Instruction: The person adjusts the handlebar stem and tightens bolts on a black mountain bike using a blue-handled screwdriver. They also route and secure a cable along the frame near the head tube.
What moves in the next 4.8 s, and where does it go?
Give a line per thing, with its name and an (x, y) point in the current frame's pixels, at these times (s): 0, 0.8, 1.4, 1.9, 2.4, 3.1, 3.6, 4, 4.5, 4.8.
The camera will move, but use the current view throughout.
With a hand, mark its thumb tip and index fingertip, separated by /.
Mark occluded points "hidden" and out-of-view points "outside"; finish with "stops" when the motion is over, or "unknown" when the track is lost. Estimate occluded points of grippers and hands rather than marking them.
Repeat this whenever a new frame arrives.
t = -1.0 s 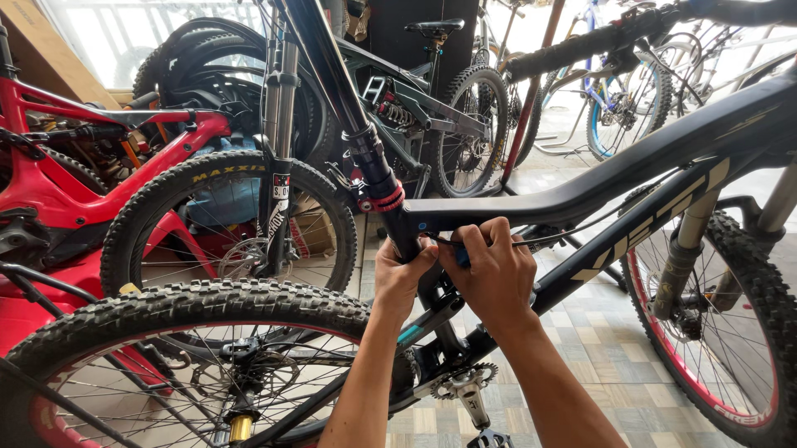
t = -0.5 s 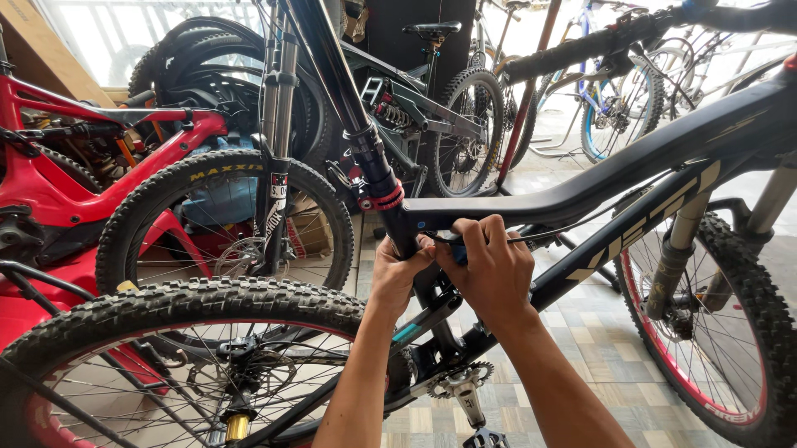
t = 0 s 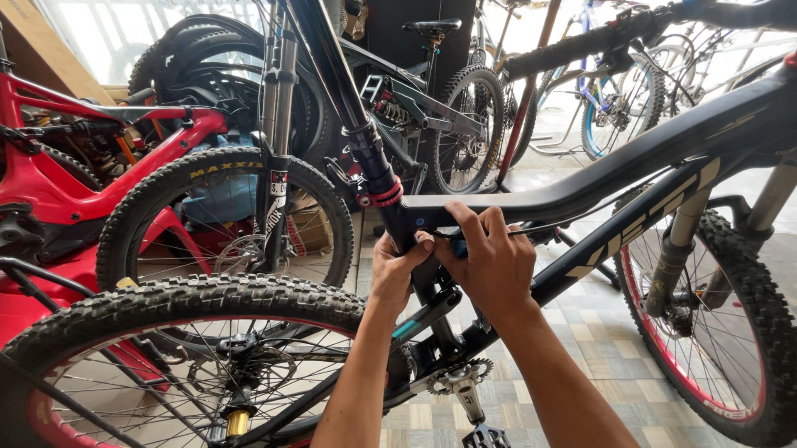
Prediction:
blue-handled screwdriver: (458, 246) (458, 246) (464, 241) (463, 235) (463, 232) (473, 232) (481, 240) stops
thin black cable: (543, 228) (540, 224) (550, 218) (552, 214) (555, 210) (556, 211) (558, 211) (558, 214) (558, 223) (561, 222)
left hand: (430, 244)/(421, 232) (424, 239)/(419, 233) (431, 234)/(427, 233) (412, 231)/(421, 222) (432, 221)/(431, 215) (435, 216)/(436, 215) (440, 216)/(438, 210) (437, 217)/(435, 212) (439, 219)/(438, 206) (443, 219)/(440, 207)
right hand: (436, 236)/(455, 201) (434, 240)/(453, 201) (437, 234)/(457, 196) (437, 226)/(461, 190) (437, 224)/(463, 186) (448, 218)/(470, 185) (456, 225)/(464, 214) (457, 228)/(463, 221) (461, 244)/(458, 226) (461, 230)/(462, 222)

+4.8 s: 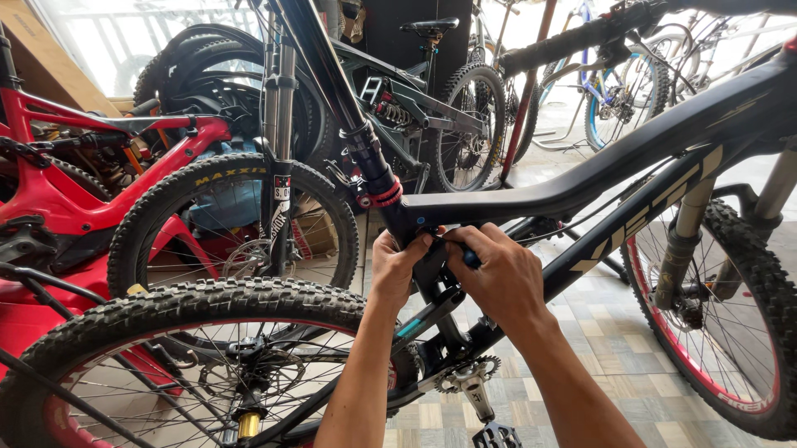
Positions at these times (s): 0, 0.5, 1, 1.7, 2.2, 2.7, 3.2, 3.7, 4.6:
blue-handled screwdriver: (471, 258) (468, 244) (471, 244) (464, 242) (459, 249) (451, 234) (455, 232) hidden hidden
thin black cable: (545, 236) (541, 228) (543, 228) (537, 230) (535, 240) (537, 230) (533, 226) (524, 224) (517, 229)
left hand: (431, 237)/(428, 225) (429, 234)/(424, 224) (429, 229)/(424, 221) (424, 228)/(425, 218) (426, 226)/(423, 215) (424, 233)/(425, 217) (425, 235)/(420, 218) (427, 243)/(424, 220) (411, 246)/(407, 236)
right hand: (449, 248)/(450, 239) (445, 233)/(459, 231) (448, 234)/(464, 233) (442, 232)/(458, 233) (442, 233)/(454, 231) (422, 226)/(452, 231) (431, 221)/(451, 227) (428, 222)/(450, 229) (448, 258)/(464, 237)

